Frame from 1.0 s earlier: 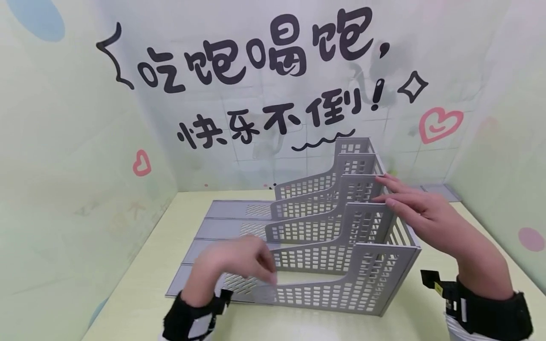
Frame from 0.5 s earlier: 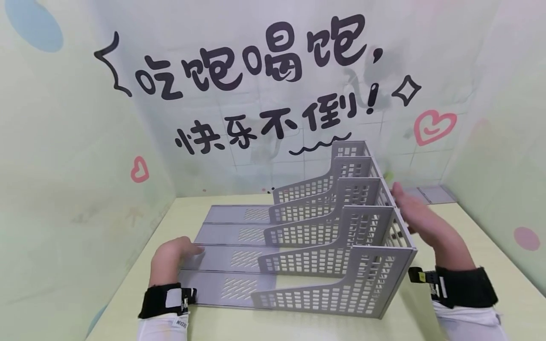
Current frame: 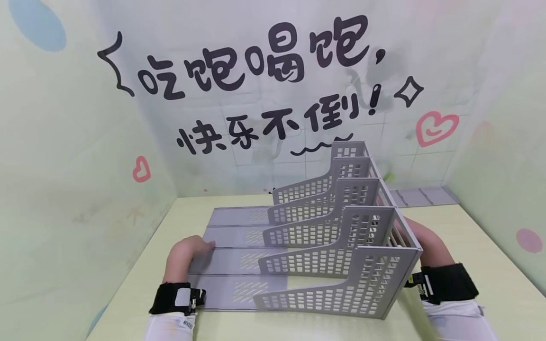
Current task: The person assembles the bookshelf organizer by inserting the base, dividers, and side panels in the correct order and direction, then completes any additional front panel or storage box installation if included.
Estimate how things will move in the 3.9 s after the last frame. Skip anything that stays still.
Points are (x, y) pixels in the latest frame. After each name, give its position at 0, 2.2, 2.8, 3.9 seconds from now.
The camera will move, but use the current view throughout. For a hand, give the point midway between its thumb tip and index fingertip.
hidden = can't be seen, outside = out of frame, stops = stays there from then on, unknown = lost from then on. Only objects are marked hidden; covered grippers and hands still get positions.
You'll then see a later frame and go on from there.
gray file organizer with perforated dividers: (343, 239) (282, 249) (290, 257) (296, 250)
large gray vented back panel: (239, 254) (205, 242) (240, 250) (247, 238)
left hand: (201, 247) (197, 201) (244, 189) (270, 164)

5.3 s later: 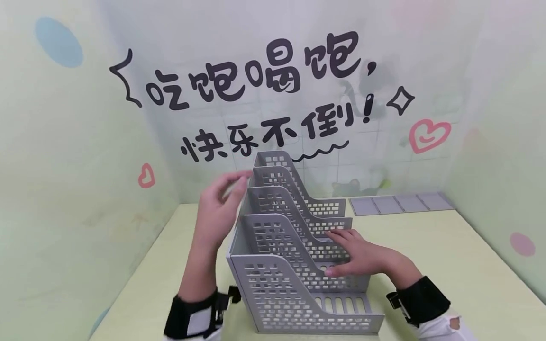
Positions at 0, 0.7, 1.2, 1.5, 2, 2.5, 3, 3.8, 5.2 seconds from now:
narrow gray front panel: (401, 204) (401, 204) (401, 204) (401, 228) (400, 272) (396, 231) (380, 243) (373, 243) (367, 245)
left hand: (243, 177) (247, 203) stops

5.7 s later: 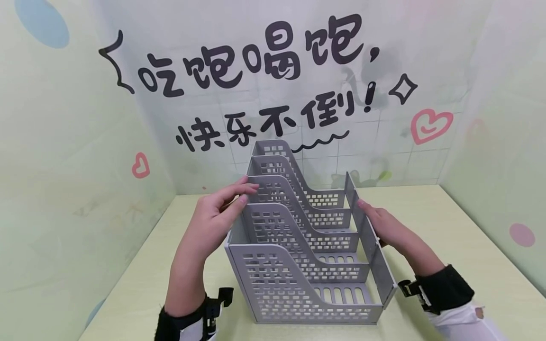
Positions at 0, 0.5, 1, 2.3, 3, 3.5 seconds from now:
large gray vented back panel: (240, 232) (240, 232) (240, 232) (240, 232) (248, 204) hidden
narrow gray front panel: (369, 237) (365, 242) (364, 246) (365, 252) (370, 258) hidden
left hand: (244, 195) (244, 195) (243, 195) (244, 194) (222, 189) unknown
right hand: (347, 213) (347, 223) (347, 228) (322, 206) (335, 221) unknown

